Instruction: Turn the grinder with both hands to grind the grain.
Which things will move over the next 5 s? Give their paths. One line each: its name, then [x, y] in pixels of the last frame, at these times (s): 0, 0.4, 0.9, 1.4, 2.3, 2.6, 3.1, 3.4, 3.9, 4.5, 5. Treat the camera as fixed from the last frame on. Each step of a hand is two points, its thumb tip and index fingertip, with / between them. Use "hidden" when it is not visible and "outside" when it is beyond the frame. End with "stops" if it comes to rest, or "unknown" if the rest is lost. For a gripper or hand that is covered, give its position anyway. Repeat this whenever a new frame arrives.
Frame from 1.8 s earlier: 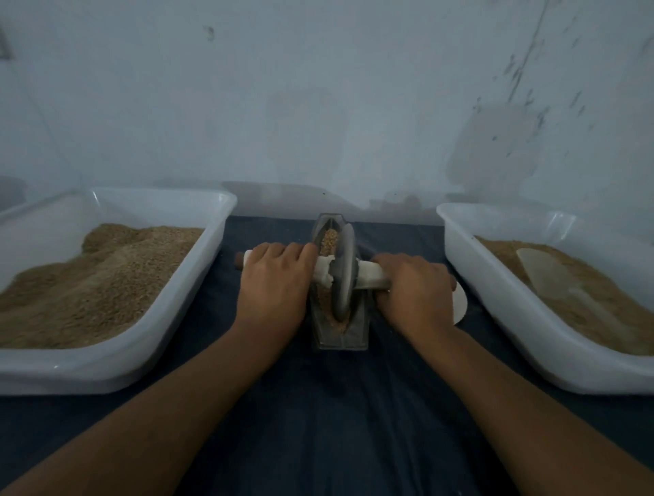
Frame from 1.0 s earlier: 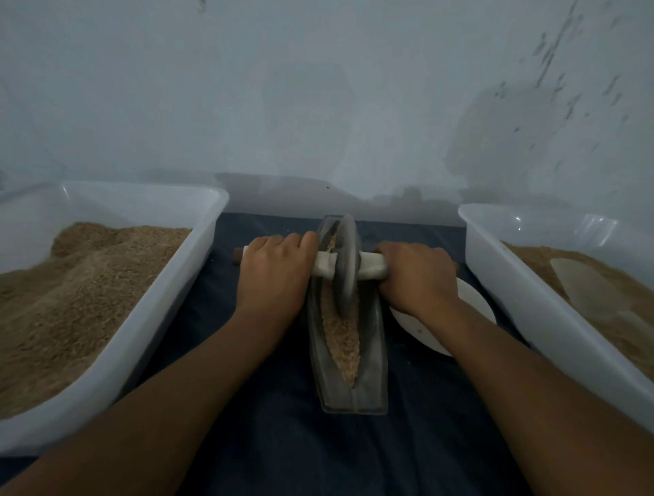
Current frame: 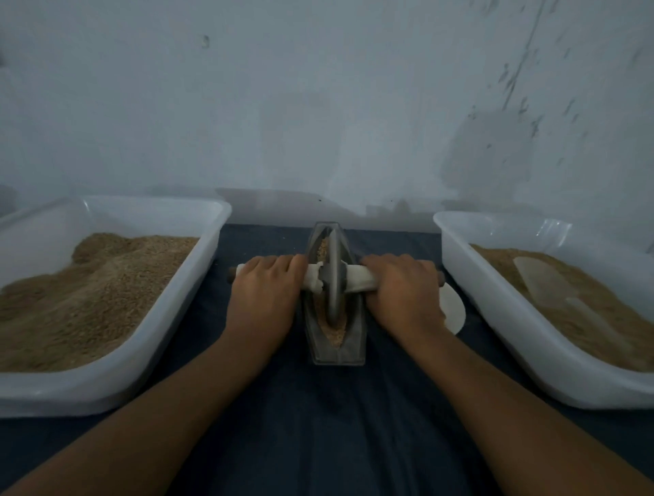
metal grinding wheel with axle handle: [335, 277] [338, 279] [335, 258] [334, 261] [336, 273] [334, 261] [334, 257] [336, 268] [339, 280] [335, 256] [335, 257]
left hand: [293, 293]/[297, 273] [293, 288]/[299, 269] [297, 254]/[298, 247] [293, 261]/[295, 253] [293, 278]/[296, 269] [294, 261]/[295, 253] [293, 257]/[295, 252] [291, 272]/[295, 267] [291, 283]/[298, 276] [294, 258]/[296, 248] [294, 257]/[295, 253]
right hand: [370, 284]/[368, 276] [372, 282]/[368, 273] [363, 265]/[358, 253] [366, 268]/[362, 257] [371, 279]/[369, 269] [364, 265]/[360, 256] [366, 267]/[362, 258] [368, 278]/[369, 270] [373, 285]/[370, 275] [364, 262]/[362, 254] [365, 266]/[363, 256]

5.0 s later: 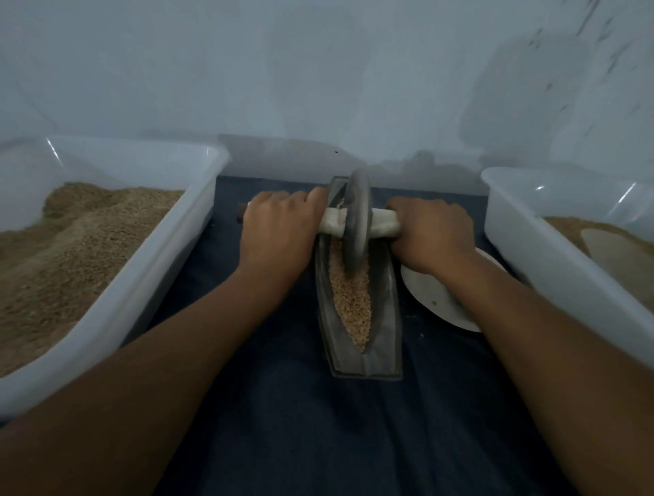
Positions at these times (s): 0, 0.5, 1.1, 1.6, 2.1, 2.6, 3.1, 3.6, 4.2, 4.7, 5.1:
metal grinding wheel with axle handle: [357, 222] [362, 252] [355, 229] [356, 214] [355, 241] [357, 249] [352, 221] [353, 229] [346, 261] [354, 232] [353, 215]
left hand: [306, 220]/[307, 215] [306, 249]/[310, 244] [303, 226]/[305, 222] [311, 211]/[309, 205] [296, 246]/[302, 237] [290, 260]/[301, 249] [304, 222]/[305, 217] [303, 242]/[307, 230] [290, 281]/[302, 257] [303, 243]/[304, 232] [304, 220]/[306, 212]
right hand: [392, 234]/[390, 221] [405, 264]/[401, 243] [390, 231]/[389, 219] [387, 235]/[391, 223] [403, 248]/[402, 244] [405, 256]/[406, 247] [393, 231]/[389, 219] [391, 241]/[392, 227] [401, 270]/[395, 243] [393, 241]/[394, 231] [388, 234]/[385, 219]

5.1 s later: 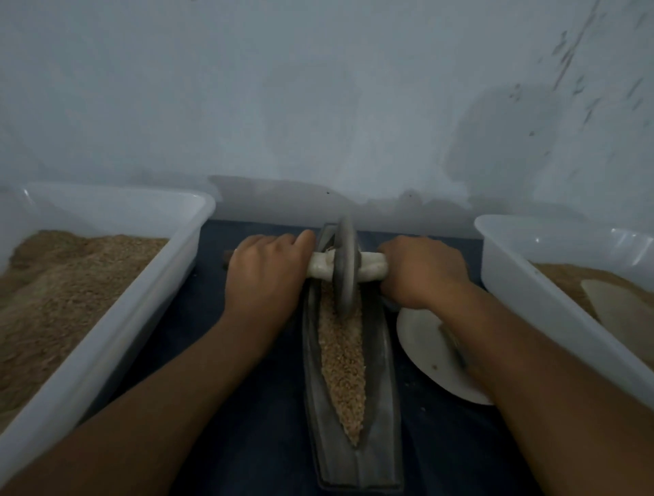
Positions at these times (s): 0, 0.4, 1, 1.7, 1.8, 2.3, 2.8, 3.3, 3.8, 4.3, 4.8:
metal grinding wheel with axle handle: [345, 266] [348, 286] [348, 325] [340, 266] [340, 266] [350, 299] [351, 311] [350, 272] [349, 280] [358, 317] [354, 305]
left hand: [293, 271]/[295, 265] [292, 296]/[294, 288] [272, 334]/[284, 326] [287, 272]/[288, 264] [284, 273]/[286, 266] [292, 304]/[296, 295] [285, 316]/[292, 305] [297, 267]/[298, 263] [292, 278]/[294, 275] [285, 323]/[295, 307] [282, 307]/[291, 298]
right hand: [382, 286]/[378, 270] [388, 293]/[386, 283] [403, 323]/[401, 306] [387, 281]/[383, 265] [385, 278]/[383, 263] [397, 311]/[399, 301] [400, 312]/[401, 307] [382, 285]/[387, 274] [384, 290]/[389, 279] [405, 334]/[412, 316] [394, 315]/[403, 307]

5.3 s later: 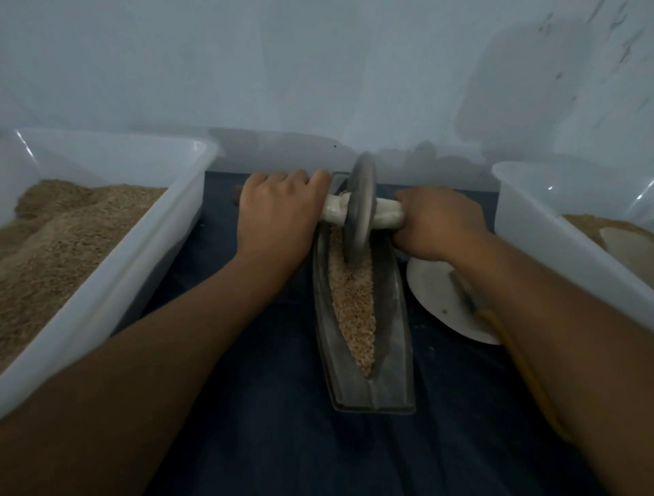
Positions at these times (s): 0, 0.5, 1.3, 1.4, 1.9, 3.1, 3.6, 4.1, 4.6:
metal grinding wheel with axle handle: [360, 210] [360, 231] [360, 260] [358, 253] [359, 211] [363, 265] [358, 223] [360, 215] [359, 251]
left hand: [302, 200]/[306, 197] [296, 221]/[299, 220] [291, 275]/[299, 250] [291, 262]/[297, 245] [301, 204]/[306, 201] [290, 290]/[301, 258] [307, 226]/[308, 208] [306, 211]/[312, 196] [297, 268]/[306, 237]
right hand: [391, 234]/[397, 220] [395, 241]/[404, 235] [409, 267]/[414, 251] [408, 259]/[413, 248] [392, 233]/[399, 222] [414, 286]/[421, 261] [394, 237]/[407, 224] [393, 233]/[399, 218] [405, 271]/[413, 247]

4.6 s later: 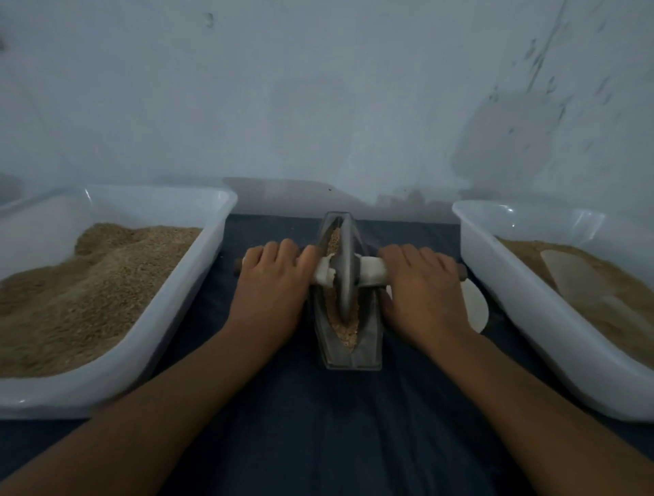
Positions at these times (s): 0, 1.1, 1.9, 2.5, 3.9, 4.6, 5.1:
metal grinding wheel with axle handle: [346, 270] [349, 243] [351, 276] [346, 255] [348, 276] [344, 244] [345, 253]
left hand: [300, 285]/[306, 260] [307, 244]/[312, 228] [301, 292]/[309, 266] [305, 259]/[308, 245] [302, 293]/[306, 267] [307, 244]/[306, 235] [304, 253]/[305, 243]
right hand: [382, 285]/[387, 266] [374, 259]/[376, 248] [385, 305]/[388, 268] [375, 264]/[384, 254] [386, 298]/[385, 266] [376, 258]/[377, 244] [373, 262]/[379, 249]

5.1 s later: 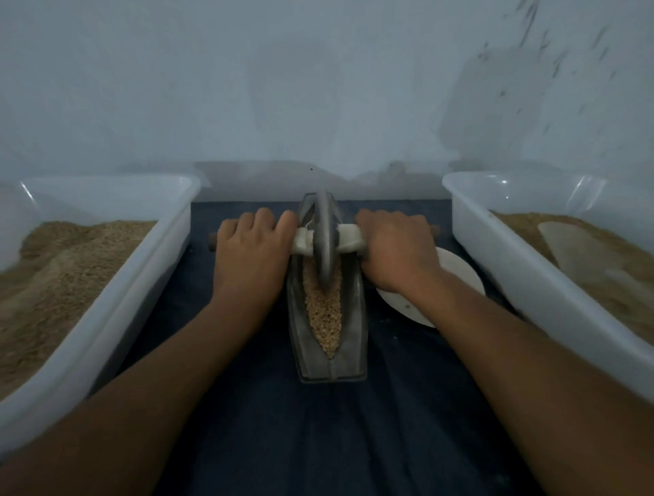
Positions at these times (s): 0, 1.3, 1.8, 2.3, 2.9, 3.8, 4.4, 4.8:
metal grinding wheel with axle handle: [325, 240] [328, 227] [328, 242] [327, 263] [327, 238] [326, 252] [332, 260] [327, 234]
left hand: [279, 243]/[279, 232] [282, 229]/[282, 219] [285, 244]/[281, 232] [281, 280]/[282, 255] [279, 242]/[280, 233] [276, 260]/[278, 245] [273, 263]/[278, 253] [283, 233]/[283, 225]
right hand: [357, 248]/[363, 233] [359, 246]/[353, 225] [365, 248]/[364, 237] [375, 272]/[367, 260] [364, 247]/[359, 237] [373, 253]/[373, 248] [372, 265]/[374, 256] [360, 243]/[356, 225]

